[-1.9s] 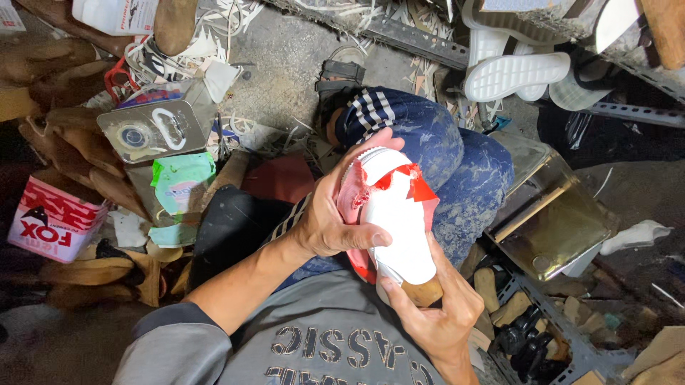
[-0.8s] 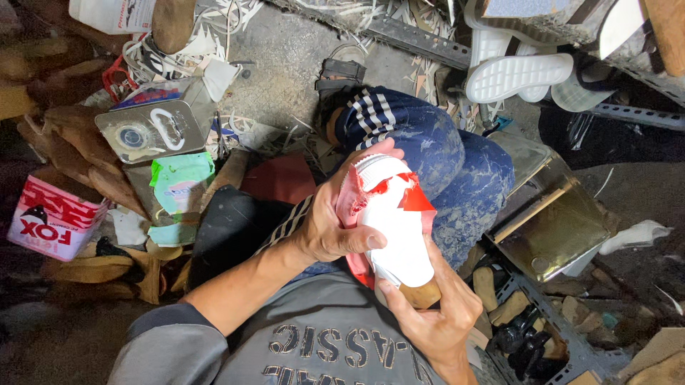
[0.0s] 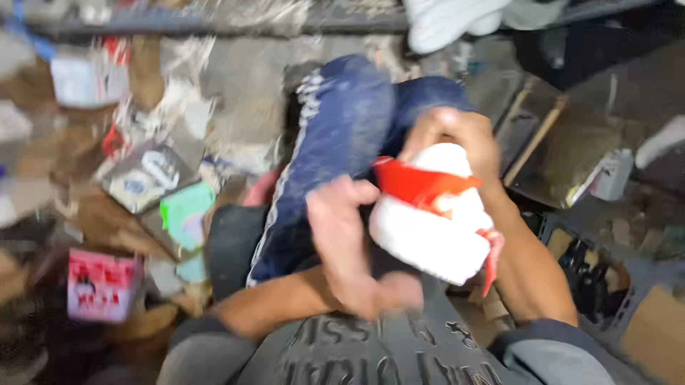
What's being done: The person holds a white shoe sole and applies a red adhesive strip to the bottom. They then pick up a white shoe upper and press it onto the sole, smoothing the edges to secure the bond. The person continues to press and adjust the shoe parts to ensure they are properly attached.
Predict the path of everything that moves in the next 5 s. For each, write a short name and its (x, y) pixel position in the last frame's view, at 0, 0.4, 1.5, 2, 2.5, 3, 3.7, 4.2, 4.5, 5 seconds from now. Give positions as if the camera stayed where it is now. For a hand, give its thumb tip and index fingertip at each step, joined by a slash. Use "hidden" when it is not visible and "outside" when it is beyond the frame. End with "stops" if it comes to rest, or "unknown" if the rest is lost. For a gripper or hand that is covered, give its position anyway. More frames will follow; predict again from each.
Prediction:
white shoe with sole on a wooden last: (433, 212) (424, 237) (440, 223) (434, 221) (423, 227) (412, 236) (412, 189) (400, 177) (403, 181) (412, 167)
red plastic strip: (417, 184) (407, 248) (436, 258) (427, 251) (412, 264) (393, 270) (388, 188) (388, 174) (386, 177) (395, 165)
left hand: (407, 313)/(360, 208) (410, 298)/(352, 218) (426, 268)/(443, 241) (421, 260)/(432, 233) (412, 278)/(419, 244) (409, 323)/(389, 226) (397, 260)/(375, 207) (389, 234)/(360, 209) (387, 237)/(360, 211) (394, 230)/(370, 206)
right hand: (435, 121)/(419, 164) (401, 150)/(398, 186) (440, 292)/(485, 280) (442, 292)/(481, 282) (421, 309)/(487, 245) (411, 320)/(477, 257) (423, 205)/(448, 134) (413, 213)/(436, 155) (410, 221)/(460, 166) (415, 185)/(444, 140)

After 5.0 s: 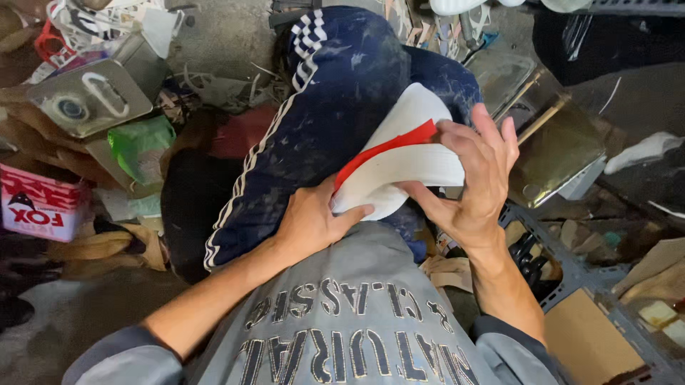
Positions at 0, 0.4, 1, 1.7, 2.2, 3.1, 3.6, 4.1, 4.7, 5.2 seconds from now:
white shoe with sole on a wooden last: (401, 155) (390, 168) (405, 195) (372, 201) (383, 158) (429, 143) (422, 151) (380, 293) (354, 225) (347, 206)
red plastic strip: (383, 149) (355, 173) (408, 183) (341, 205) (352, 175) hidden hidden hidden (390, 232) (383, 211)
left hand: (368, 216)/(348, 181) (360, 236)/(339, 177) (401, 237)/(407, 200) (371, 219)/(367, 180) (379, 210)/(369, 161) (434, 182)/(422, 151) (419, 199)/(394, 114) (372, 329)/(386, 267) (321, 262)/(311, 219) (303, 248)/(290, 202)
right hand: (400, 182)/(445, 141) (392, 201)/(439, 145) (391, 229)/(434, 175) (367, 218)/(394, 179) (379, 202)/(389, 158) (424, 178)/(447, 151) (411, 190)/(455, 104) (374, 319)/(428, 256) (384, 266)/(417, 218) (389, 263)/(433, 187)

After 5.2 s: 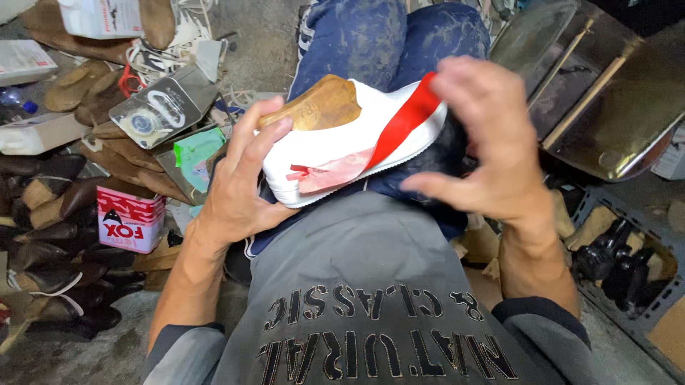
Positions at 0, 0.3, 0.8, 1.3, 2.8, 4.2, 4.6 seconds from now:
white shoe with sole on a wooden last: (351, 137) (346, 130) (355, 129) (358, 134) (366, 129) (382, 123) (391, 122)
red plastic strip: (392, 139) (356, 134) (382, 138) (387, 162) (369, 161) (414, 125) (424, 163)
left hand: (315, 193)/(287, 128) (318, 187)/(292, 111) (308, 180)/(287, 118) (317, 184)/(297, 125) (358, 171)/(344, 120) (386, 181)/(401, 98) (406, 141)/(406, 140)
right hand: (401, 191)/(435, 86) (375, 125)/(392, 121) (475, 93)/(479, 53) (431, 147)/(427, 149) (395, 149)/(413, 147) (423, 153)/(446, 102) (434, 176)/(444, 159)

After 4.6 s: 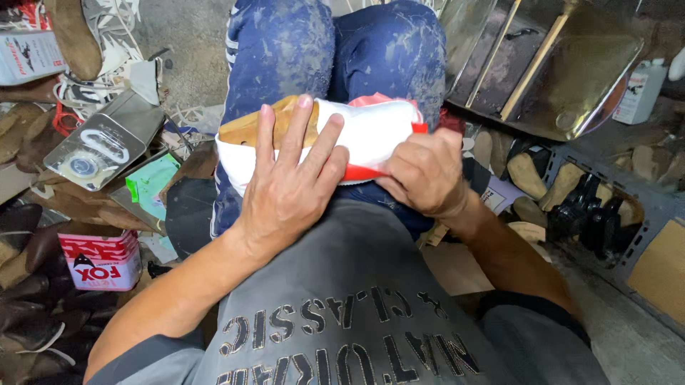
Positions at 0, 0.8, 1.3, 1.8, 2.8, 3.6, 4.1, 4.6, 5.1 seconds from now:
white shoe with sole on a wooden last: (321, 139) (333, 142) (336, 139) (332, 142) (277, 192) (297, 171) (295, 175) (291, 176) (295, 191)
red plastic strip: (366, 172) (391, 162) (393, 167) (391, 152) (307, 186) (323, 125) (333, 121) (331, 122) (317, 126)
left hand: (337, 159)/(337, 157) (353, 169)/(355, 142) (348, 162)/(358, 147) (338, 172)/(355, 132) (286, 231)/(244, 174) (278, 222)/(251, 151) (306, 225)/(270, 156) (307, 224)/(273, 155) (305, 244)/(290, 179)
right hand: (378, 185)/(385, 165) (388, 178)/(412, 108) (398, 158)/(411, 148) (390, 151)/(411, 78) (318, 184)/(319, 183) (337, 190)/(349, 85) (292, 220)/(293, 210) (296, 220)/(290, 200) (369, 138)/(357, 160)

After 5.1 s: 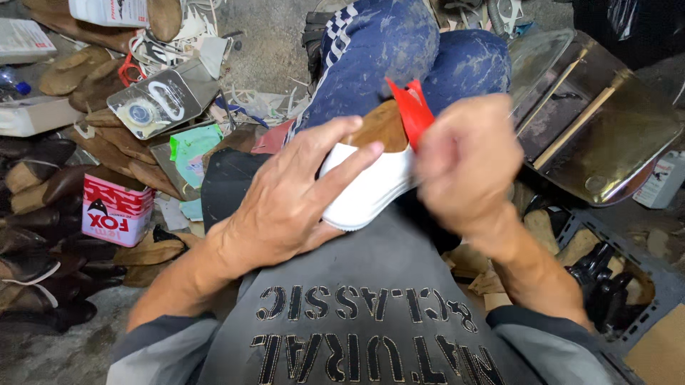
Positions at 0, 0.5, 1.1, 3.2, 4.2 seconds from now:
white shoe with sole on a wooden last: (372, 166) (368, 152) (389, 136) (406, 135) (393, 133)
left hand: (366, 218)/(373, 153) (332, 200)/(304, 129) (368, 156)/(396, 127) (413, 152)/(429, 130) (396, 151)/(415, 133)
right hand: (451, 135)/(432, 154) (511, 149)/(551, 103) (435, 146)/(440, 143) (534, 97)/(556, 53) (580, 123)/(586, 104)

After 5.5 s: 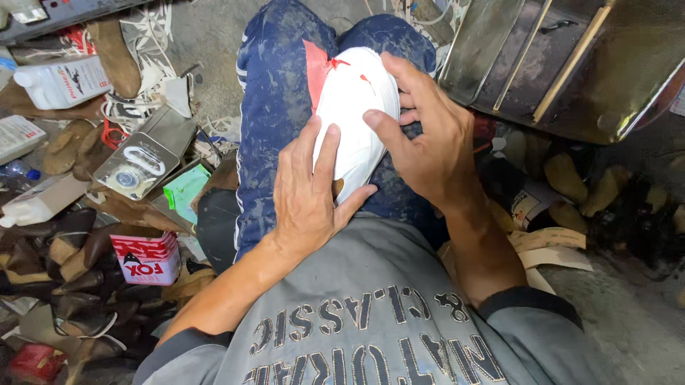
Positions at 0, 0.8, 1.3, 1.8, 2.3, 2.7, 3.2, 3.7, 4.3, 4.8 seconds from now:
white shoe with sole on a wooden last: (353, 123) (356, 125) (361, 138) (362, 122) (364, 126) (354, 131) (366, 135) (367, 139) (346, 133) (303, 135)
left hand: (375, 191)/(334, 136) (349, 109)/(342, 76) (380, 63)/(367, 72) (354, 49)/(353, 65) (372, 58)/(389, 49) (366, 83)/(395, 60) (381, 63)/(392, 66) (379, 92)/(402, 59) (369, 188)/(389, 33) (392, 163)/(384, 115)
right hand: (372, 118)/(389, 64) (398, 86)/(400, 38) (400, 79)/(410, 34) (399, 82)/(417, 37) (404, 105)/(406, 65) (398, 97)/(401, 76) (410, 84)/(429, 61) (411, 95)/(426, 74) (439, 115)/(461, 74) (423, 159)/(448, 113)

